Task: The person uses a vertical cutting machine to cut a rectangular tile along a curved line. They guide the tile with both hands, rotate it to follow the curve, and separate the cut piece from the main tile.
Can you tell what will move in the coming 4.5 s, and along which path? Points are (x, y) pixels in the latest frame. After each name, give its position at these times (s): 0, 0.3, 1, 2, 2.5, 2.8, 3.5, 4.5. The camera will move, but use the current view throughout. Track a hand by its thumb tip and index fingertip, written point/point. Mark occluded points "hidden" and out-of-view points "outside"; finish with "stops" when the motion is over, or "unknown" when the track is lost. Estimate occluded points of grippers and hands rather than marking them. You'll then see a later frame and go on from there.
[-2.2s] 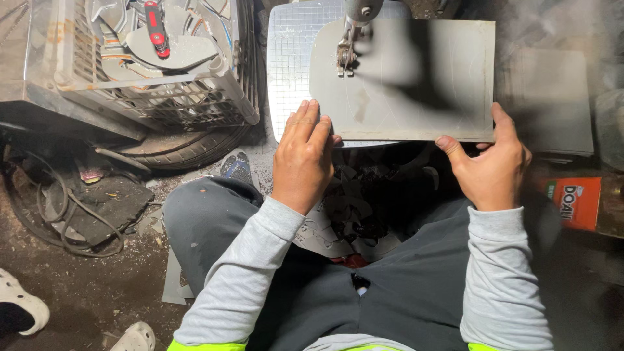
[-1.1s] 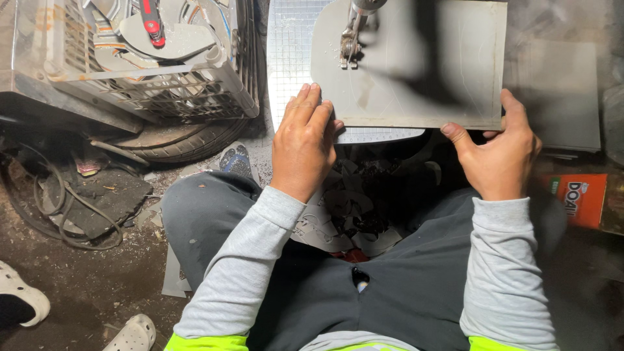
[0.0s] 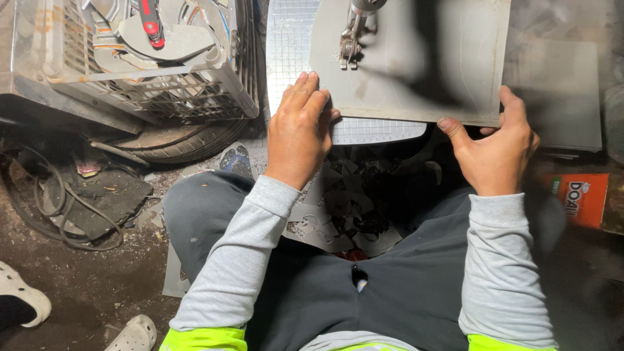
left hand: (334, 112)/(325, 94) (333, 108)/(324, 91) (329, 96)/(320, 80) (328, 82)/(319, 66) (351, 124)/(332, 84) (350, 123)/(331, 87) (348, 115)/(331, 81) (337, 102)/(328, 71)
right hand: (440, 124)/(502, 94) (435, 121)/(499, 94) (430, 115)/(494, 91) (431, 117)/(492, 97) (480, 111)/(471, 115) (476, 108)/(469, 114) (473, 112)/(464, 117) (462, 129)/(452, 134)

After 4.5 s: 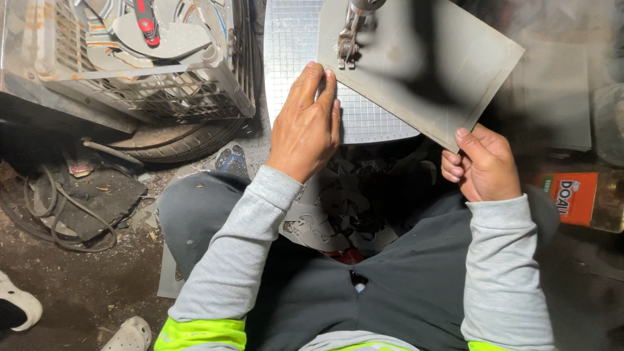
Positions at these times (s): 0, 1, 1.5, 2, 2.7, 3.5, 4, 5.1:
large grey tile: (421, 62) (424, 72) (423, 80) (419, 87) (416, 91) (413, 89) (418, 81) (426, 49)
left hand: (336, 103)/(326, 72) (331, 94)/(327, 62) (326, 89)/(325, 53) (323, 87)/(326, 45) (320, 76)/(329, 39) (314, 68)/(332, 30) (314, 67)/(329, 27) (307, 63)/(318, 25)
right hand: (460, 130)/(450, 135) (448, 146)/(435, 153) (430, 161)/(421, 173) (406, 174)/(394, 191) (390, 176)/(372, 190) (381, 173)/(363, 188) (398, 160)/(383, 175) (431, 118)/(439, 139)

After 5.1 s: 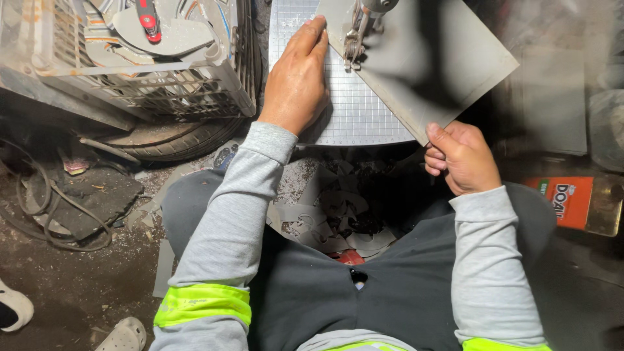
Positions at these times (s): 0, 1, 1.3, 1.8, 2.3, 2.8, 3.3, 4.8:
large grey tile: (427, 57) (473, 41) (421, 105) (422, 114) (406, 120) (407, 107) (409, 97) (409, 92)
curved grey tile offcut: hidden (286, 0) (282, 151) hidden hidden hidden hidden hidden
left hand: (310, 67)/(322, 30) outside (236, 131)/(241, 123) (314, 186)/(308, 178) (348, 165)/(345, 141) (351, 162)/(350, 139) (352, 151)/(349, 129) (353, 142)/(349, 122)
right hand: (431, 125)/(438, 145) (506, 105)/(495, 87) (492, 117)/(485, 99) (484, 118)/(479, 122) (466, 109)/(461, 107) (455, 97)/(485, 74) (452, 83)/(482, 56) (459, 79)/(489, 53)

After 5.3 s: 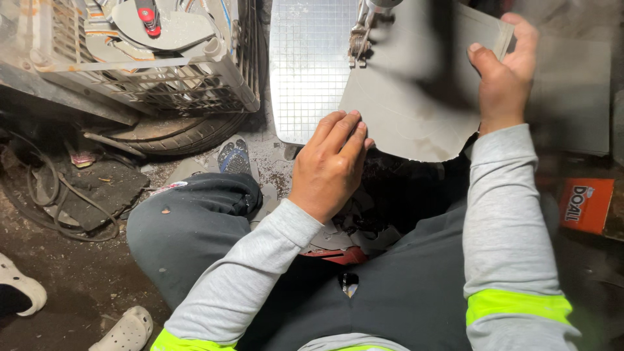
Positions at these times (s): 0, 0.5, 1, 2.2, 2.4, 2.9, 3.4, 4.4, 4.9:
large grey tile: (424, 80) (425, 76) (427, 69) (427, 72) (423, 75) (419, 82) (413, 83) (409, 85) (407, 91)
left hand: (368, 141)/(362, 123) (372, 138)/(366, 120) (381, 135)/(372, 118) (367, 128)/(362, 108) (355, 126)/(355, 107) (396, 181)/(367, 140) (394, 178)/(368, 149) (376, 171)/(350, 137) (367, 167)/(345, 133)
right hand: (477, 52)/(504, 15) (478, 48)/(501, 15) (474, 30)/outside (485, 39)/(514, 5) (484, 55)/(519, 27) (478, 75)/(517, 53) (474, 87)/(515, 73) (468, 101)/(506, 93) (437, 154)/(486, 83)

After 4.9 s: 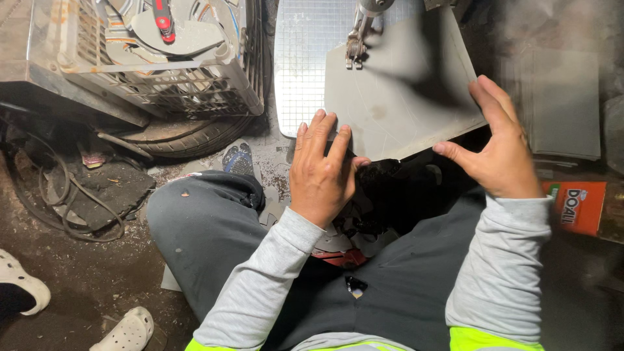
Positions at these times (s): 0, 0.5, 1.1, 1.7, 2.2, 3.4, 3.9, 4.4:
large grey tile: (404, 88) (400, 87) (396, 85) (395, 80) (394, 78) (397, 70) (397, 65) (397, 61)
left hand: (367, 160)/(346, 128) (359, 154)/(340, 123) (348, 149)/(334, 112) (342, 141)/(331, 103) (340, 138)/(329, 98) (348, 126)/(329, 86) (347, 120)/(328, 80) (346, 115)/(327, 75)
right hand: (432, 148)/(477, 81) (428, 144)/(468, 90) (418, 146)/(450, 107) (410, 143)/(451, 104) (409, 141)/(451, 105) (413, 135)/(449, 99) (415, 130)/(453, 92) (413, 126)/(454, 87)

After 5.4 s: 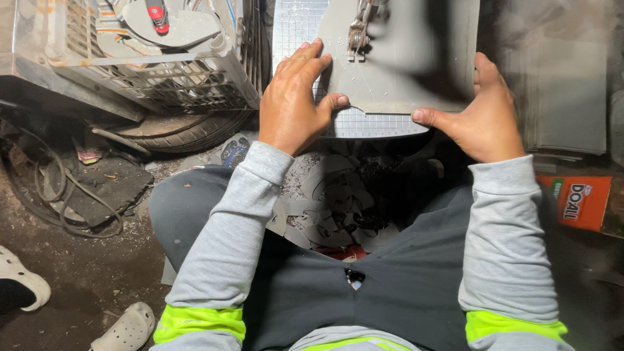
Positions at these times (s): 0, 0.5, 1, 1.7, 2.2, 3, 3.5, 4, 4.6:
large grey tile: (399, 49) (399, 50) (402, 57) (406, 59) (408, 59) (410, 53) (410, 48) (409, 45) (407, 40)
left hand: (347, 102)/(325, 59) (344, 98)/(323, 57) (336, 87)/(324, 44) (332, 78)/(329, 37) (333, 73)/(331, 32) (336, 64)/(330, 23) (336, 58)/(329, 20) (336, 51)/(329, 15) (334, 46)/(326, 10)
right hand: (418, 117)/(481, 57) (430, 117)/(477, 59) (420, 125)/(468, 80) (409, 128)/(461, 91) (410, 122)/(464, 88) (413, 113)/(469, 77) (415, 107)/(470, 71) (416, 101)/(471, 66) (414, 97)/(469, 62)

